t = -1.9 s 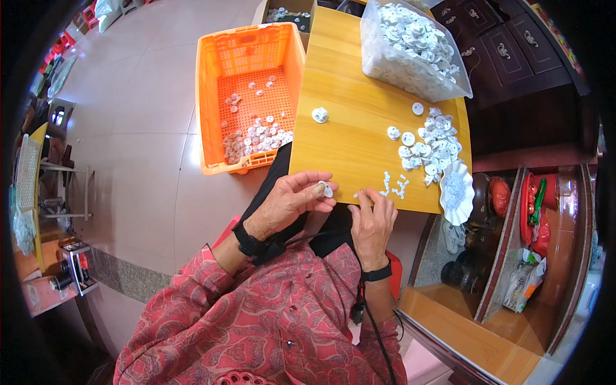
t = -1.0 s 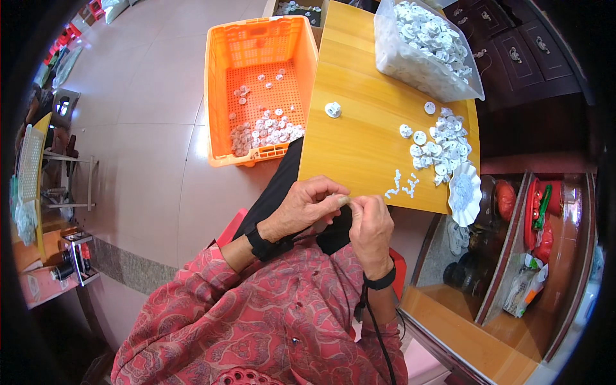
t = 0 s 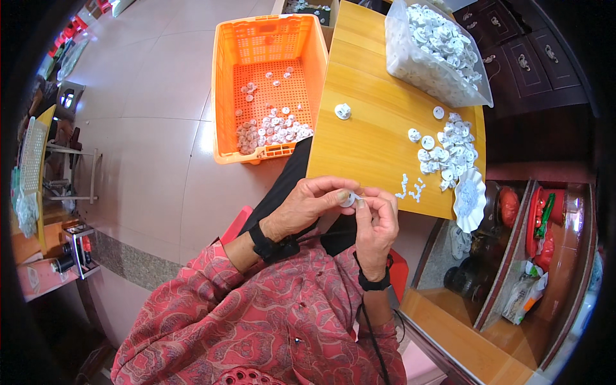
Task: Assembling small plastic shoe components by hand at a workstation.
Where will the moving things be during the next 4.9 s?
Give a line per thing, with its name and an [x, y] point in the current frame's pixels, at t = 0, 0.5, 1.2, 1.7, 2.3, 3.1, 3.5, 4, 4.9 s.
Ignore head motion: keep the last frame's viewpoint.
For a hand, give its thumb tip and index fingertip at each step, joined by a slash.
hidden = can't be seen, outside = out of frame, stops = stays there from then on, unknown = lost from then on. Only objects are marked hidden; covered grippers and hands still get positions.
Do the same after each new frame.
white round plastic disc: [347, 198] [339, 194] [352, 199] [353, 200] [351, 200] [346, 200] [347, 198] [332, 179] hidden
white round plastic disc: [426, 167] [426, 167] [426, 167] [426, 167] [426, 167] [426, 167] [426, 167] [426, 167] [407, 169]
left hand: [344, 193]/[356, 187] [345, 197]/[356, 174] [346, 209]/[357, 184] [346, 209]/[356, 187] [346, 209]/[356, 192] [346, 209]/[356, 194] [345, 206]/[351, 192] [329, 182]/[334, 169] [303, 149]/[304, 136]
right hand: [361, 201]/[363, 202] [363, 208]/[366, 209] [361, 208]/[367, 208] [361, 207]/[366, 206] [360, 209]/[366, 206] [356, 206]/[361, 205] [355, 205]/[360, 204] [361, 196]/[365, 195] [411, 174]/[413, 174]

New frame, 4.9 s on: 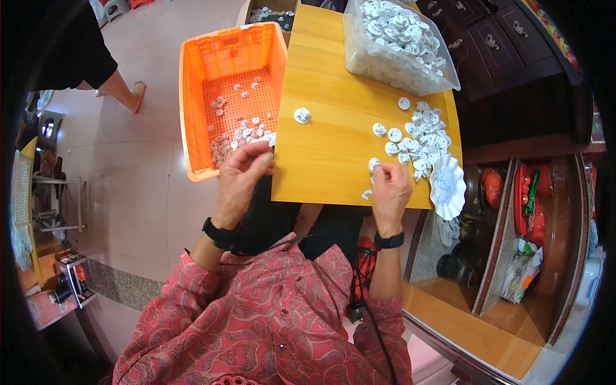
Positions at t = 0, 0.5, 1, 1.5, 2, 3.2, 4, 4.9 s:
white round plastic disc: [374, 165] [306, 202] [308, 196] [309, 193] [307, 186] [312, 195] [311, 198] [304, 187]
tiny white plastic pin: [365, 196] [365, 196] [364, 196] [348, 197] [328, 199] [319, 199] hidden hidden
left hand: [267, 158]/[267, 145] [306, 209]/[311, 190] [306, 202]/[312, 189] [306, 195]/[313, 187] [297, 183]/[309, 176] [304, 192]/[314, 186] [309, 196]/[317, 190] [297, 185]/[307, 178]
right hand: [380, 168]/[382, 168] [316, 203]/[320, 202] [360, 211]/[366, 198] [348, 207]/[350, 205] [332, 204]/[337, 198] [321, 201]/[325, 202] stops

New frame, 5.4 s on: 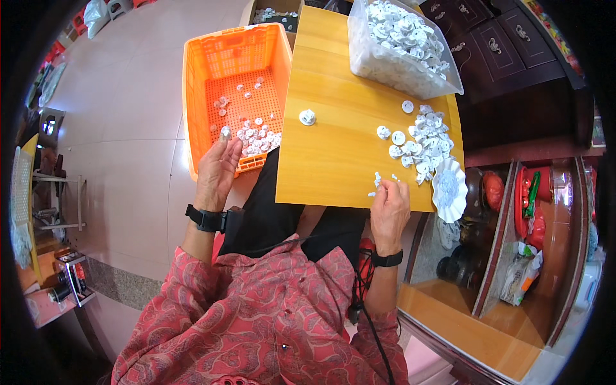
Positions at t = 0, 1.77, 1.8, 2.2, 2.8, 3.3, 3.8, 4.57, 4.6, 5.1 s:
white round plastic disc: [395, 151] [370, 160] [365, 163] [310, 196] [309, 198] [310, 198] [309, 197] hidden hidden hidden
small white rectangular plastic piece: hidden [347, 182] [347, 182] [347, 182] [342, 188] [343, 187] [345, 200] stops
left hand: [223, 137]/[230, 136] [294, 179]/[299, 167] [296, 181]/[301, 168] [309, 201]/[317, 187] stops
right hand: [381, 187]/[382, 181] [373, 164]/[377, 161] [367, 166]/[373, 163] [324, 199]/[328, 191] [349, 200]/[348, 189] [334, 210]/[342, 191] [352, 203]/[355, 202] [367, 194]/[371, 189] [367, 195]/[371, 190] [351, 210]/[352, 199]

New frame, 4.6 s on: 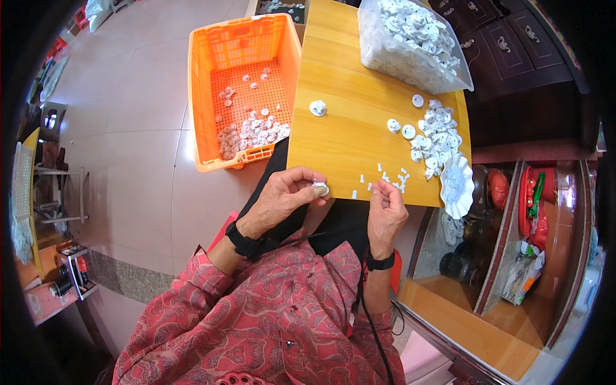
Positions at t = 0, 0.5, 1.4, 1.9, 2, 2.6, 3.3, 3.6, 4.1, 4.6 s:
white round plastic disc: hidden hidden [320, 186] [322, 188] [322, 188] [322, 188] [323, 184] [330, 191] [332, 199] [334, 202]
small white rectangular plastic piece: [354, 194] [355, 194] [358, 180] [353, 185] stops
tiny white plastic pin: [370, 187] [370, 187] [370, 187] [370, 187] [370, 187] [370, 187] [354, 195] [346, 200] [342, 198] hidden
right hand: [377, 188]/[380, 183] [360, 203]/[362, 192] [362, 186]/[363, 181] [367, 191]/[368, 187] [366, 192]/[367, 187] [377, 200]/[380, 190] [368, 202]/[368, 200] [353, 201]/[352, 197] [350, 200]/[349, 195] [345, 197]/[348, 198]

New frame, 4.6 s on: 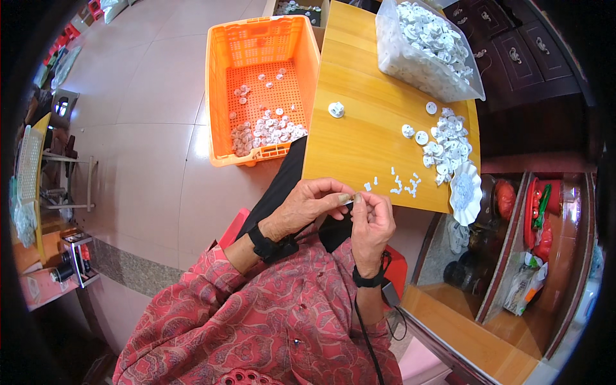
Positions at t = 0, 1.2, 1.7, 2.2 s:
left hand: [345, 197]/[352, 195] [334, 183]/[348, 181] [337, 184]/[349, 183] [340, 188]/[349, 187]

